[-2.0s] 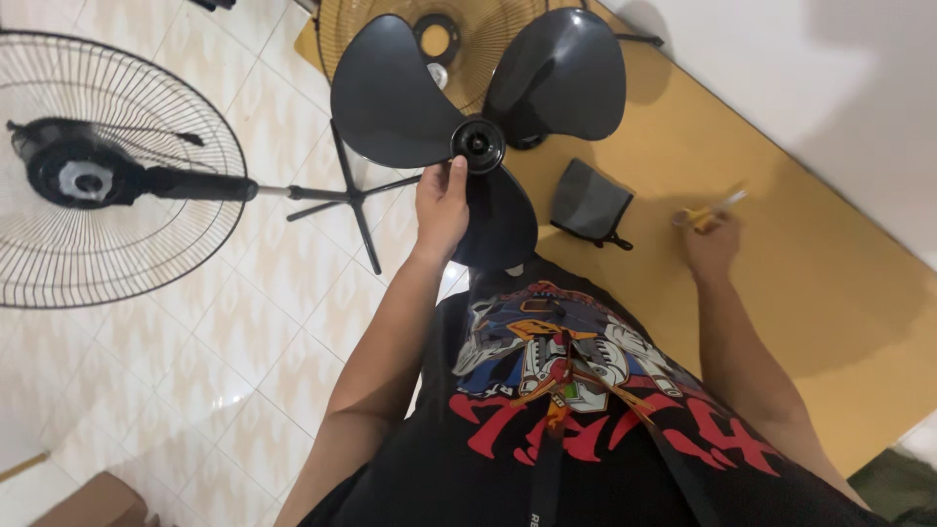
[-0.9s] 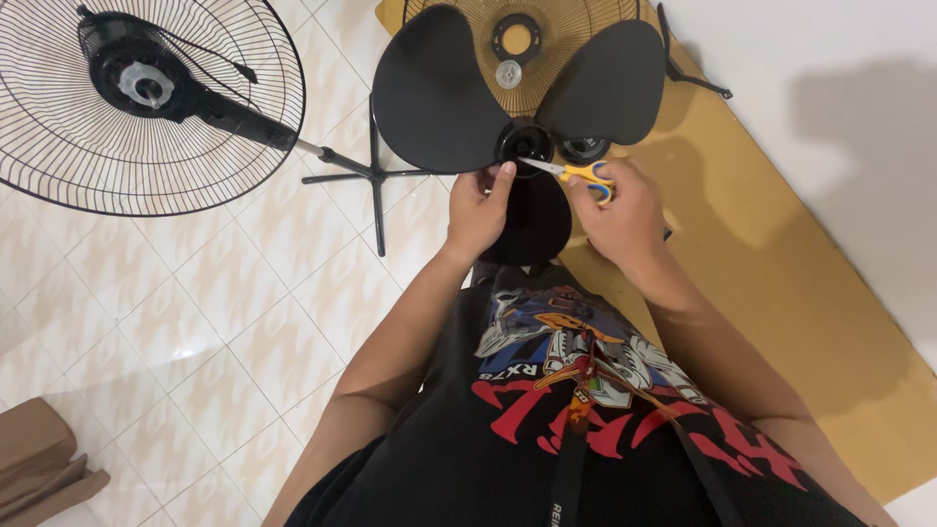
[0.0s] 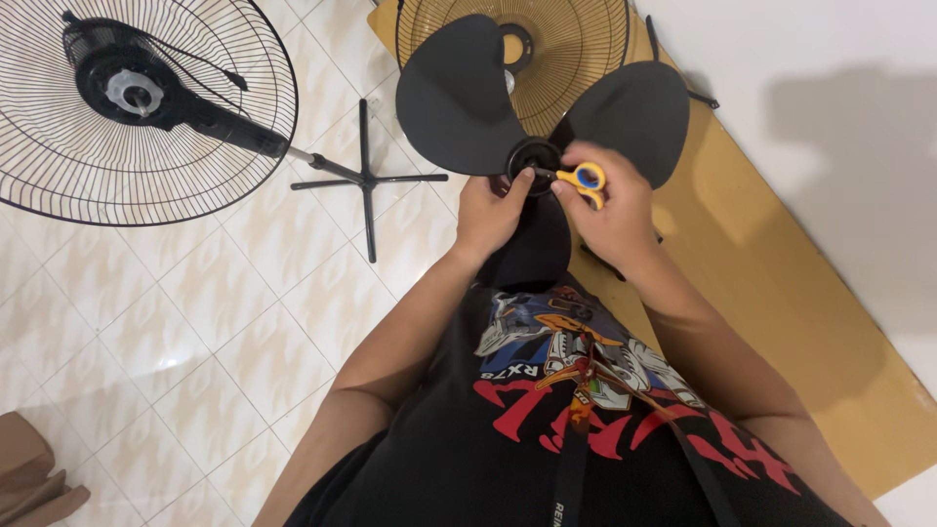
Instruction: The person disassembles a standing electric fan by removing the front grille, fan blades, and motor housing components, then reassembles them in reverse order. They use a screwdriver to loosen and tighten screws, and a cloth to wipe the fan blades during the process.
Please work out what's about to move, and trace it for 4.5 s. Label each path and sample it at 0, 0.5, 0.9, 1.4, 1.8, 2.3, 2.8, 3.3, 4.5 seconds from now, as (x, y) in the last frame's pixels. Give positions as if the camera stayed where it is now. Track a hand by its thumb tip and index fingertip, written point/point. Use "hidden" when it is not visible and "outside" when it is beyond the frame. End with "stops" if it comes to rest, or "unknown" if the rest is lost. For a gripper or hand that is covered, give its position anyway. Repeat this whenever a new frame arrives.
black three-blade fan propeller: (534, 164) (534, 153) (545, 151) (555, 162) (555, 148) (546, 165) (503, 135) (503, 141) (514, 149)
yellow-handled scissors: (571, 177) (560, 184) (583, 174) (594, 176) (604, 178) (581, 184) (613, 172) (607, 193) (593, 187)
left hand: (528, 173)/(515, 173) (533, 177)/(518, 165) (544, 182)/(528, 156) (524, 191)/(534, 179) (553, 187)/(532, 160) (549, 205)/(535, 199) (511, 165)/(493, 136) (497, 178)/(489, 138) (528, 184)/(510, 155)
right hand: (560, 189)/(578, 156) (559, 189)/(557, 172) (570, 173)/(573, 159) (598, 179)/(568, 173) (582, 174)/(580, 166) (565, 182)/(569, 174) (602, 167)/(595, 165) (592, 187)/(586, 182) (584, 183)/(578, 178)

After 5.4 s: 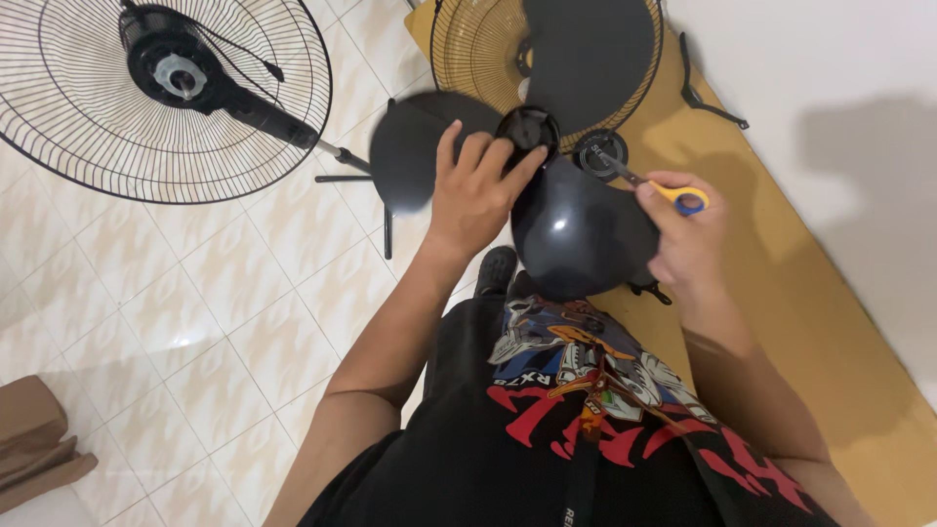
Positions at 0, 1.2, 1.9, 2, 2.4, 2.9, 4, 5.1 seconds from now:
black three-blade fan propeller: (529, 136) (557, 133) (576, 149) (576, 146) (577, 153) (577, 154) (578, 153) (560, 144)
yellow-handled scissors: (656, 187) (605, 206) (593, 215) (603, 213) (595, 216) (598, 219) (586, 215) (648, 195)
left hand: (511, 171)/(541, 146) (543, 173)/(519, 141) (559, 187)/(540, 164) (556, 185)/(536, 161) (560, 190)/(539, 165) (559, 190)/(538, 165) (558, 191)/(538, 167) (557, 183)/(543, 189)
right hand: (647, 188)/(653, 178) (598, 201)/(599, 194) (586, 204)/(581, 193) (592, 198)/(589, 191) (596, 207)/(591, 196) (594, 203)/(593, 199) (581, 207)/(578, 200) (623, 188)/(628, 184)

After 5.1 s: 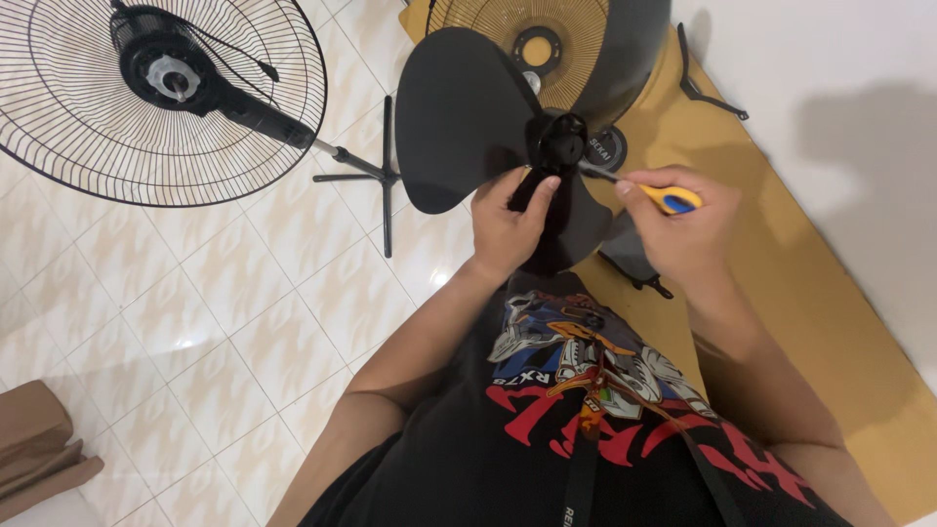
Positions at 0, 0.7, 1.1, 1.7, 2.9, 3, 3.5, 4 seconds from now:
black three-blade fan propeller: (558, 141) (568, 144) (552, 156) (592, 139) (630, 109) (625, 113) (617, 116) (564, 146)
yellow-handled scissors: (647, 190) (640, 183) (581, 218) (600, 183) (627, 180) (622, 171) (624, 188) (586, 197)
left hand: (555, 180)/(541, 186) (562, 195)/(545, 171) (535, 189)/(525, 162) (559, 201)/(531, 148) (571, 230)/(572, 201) (570, 231)/(570, 203) (570, 234)/(569, 206) (548, 191)/(499, 145)
right hand: (622, 184)/(626, 180) (620, 170)/(612, 173) (593, 206)/(563, 220) (597, 188)/(594, 197) (635, 167)/(617, 181) (627, 168)/(614, 181) (631, 171)/(614, 188) (590, 199)/(581, 215)

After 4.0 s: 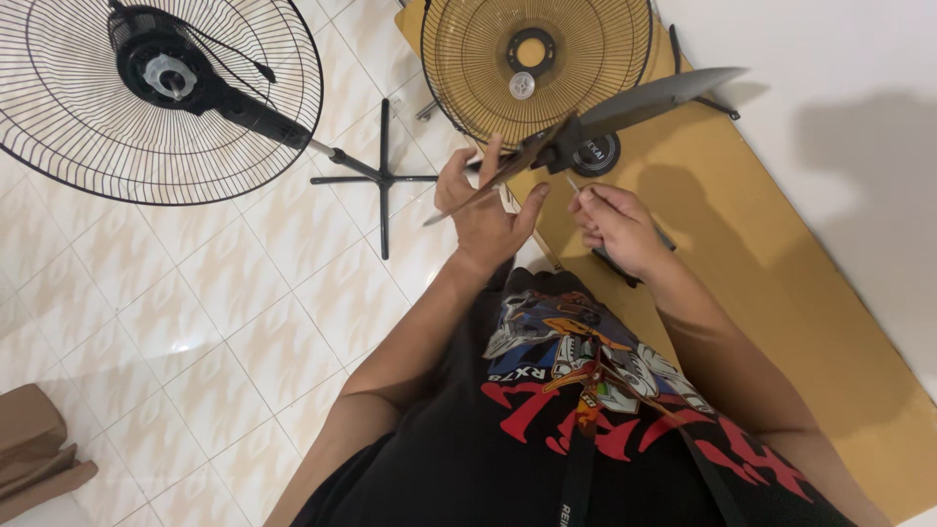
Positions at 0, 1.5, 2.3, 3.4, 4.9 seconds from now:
black three-blade fan propeller: (558, 143) (625, 97) (625, 89) (640, 94) (526, 157)
yellow-handled scissors: (580, 195) (606, 174) (608, 170) (625, 171) (589, 192)
left hand: (541, 187)/(493, 142) (455, 135)/(488, 115) (510, 165)/(503, 117) (516, 174)/(496, 132) (551, 183)/(537, 140)
right hand: (584, 197)/(575, 213) (607, 151)/(605, 161) (610, 154)/(605, 161) (625, 153)/(622, 165) (589, 212)/(581, 180)

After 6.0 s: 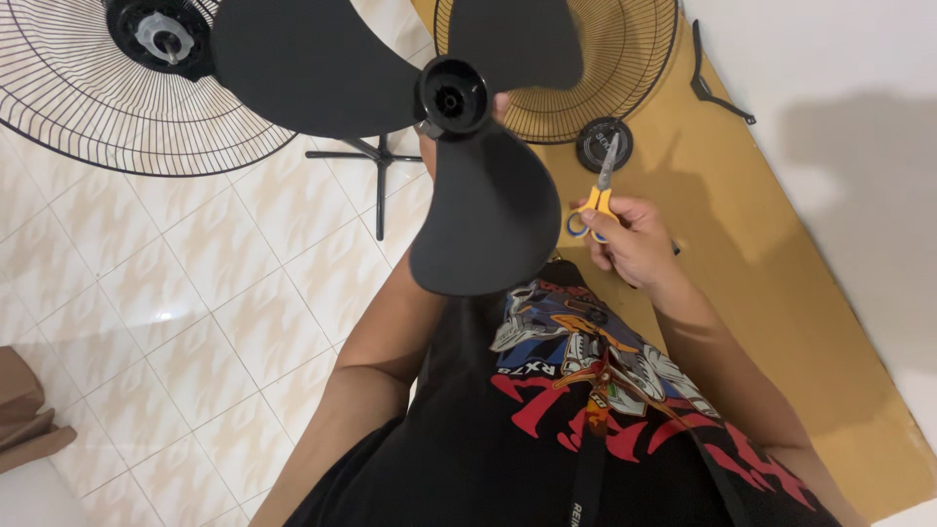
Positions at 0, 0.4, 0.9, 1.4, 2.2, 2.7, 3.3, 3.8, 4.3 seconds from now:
black three-blade fan propeller: (452, 97) (433, 100) (416, 91) (412, 90) (390, 90) (450, 100) (444, 104) (461, 119) (456, 111)
yellow-handled scissors: (600, 196) (604, 213) (576, 230) (565, 231) (607, 192) (672, 215) (675, 221) (681, 223) (694, 228)
left hand: (514, 110)/(476, 95) (510, 110)/(480, 97) (503, 92)/(481, 82) (496, 82)/(481, 80) (469, 96)/(464, 100) (487, 99)/(493, 108) (491, 101)/(491, 105) (505, 126)/(505, 124) (519, 134)/(513, 125)
right hand: (585, 209)/(572, 203) (623, 209)/(576, 197) (576, 253)/(559, 234) (564, 263)/(557, 251) (606, 216)/(622, 193) (668, 235)/(686, 226) (688, 235)/(689, 237) (651, 223)/(653, 229) (576, 238)/(543, 227)

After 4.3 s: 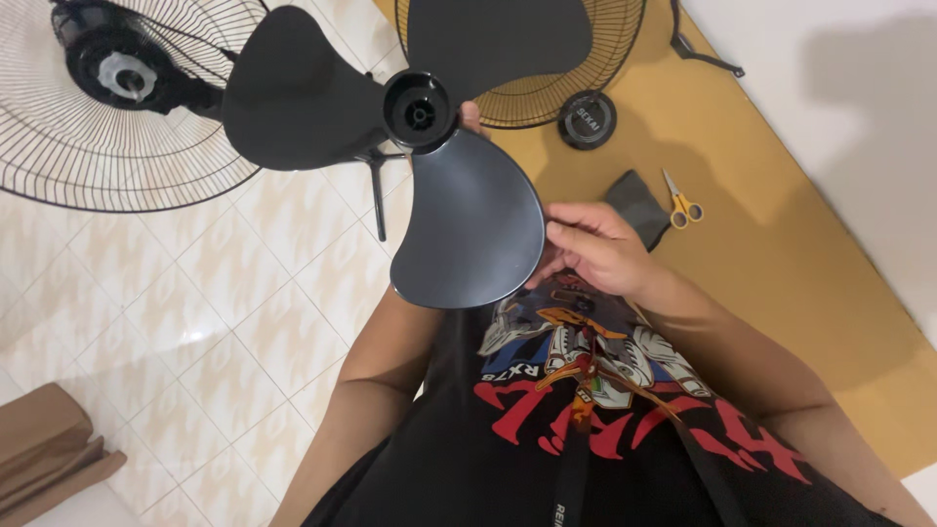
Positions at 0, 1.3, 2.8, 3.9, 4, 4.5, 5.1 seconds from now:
black three-blade fan propeller: (420, 111) (469, 53) (397, 124) (309, 134) (310, 135) (334, 140) (374, 151)
yellow-handled scissors: (679, 202) (679, 204) (668, 258) hidden hidden hidden hidden
left hand: (488, 126)/(484, 116) (500, 146)/(476, 101) (434, 203)/(390, 159) (315, 194)/(291, 171) (308, 192)/(293, 173) (381, 233)/(315, 186) (386, 246)/(325, 220)
right hand: (559, 227)/(525, 219) (655, 197)/(657, 193) (447, 211)/(435, 129) (350, 169)/(339, 93) (345, 166)/(329, 77) (359, 177)/(334, 96) (378, 191)/(362, 114)

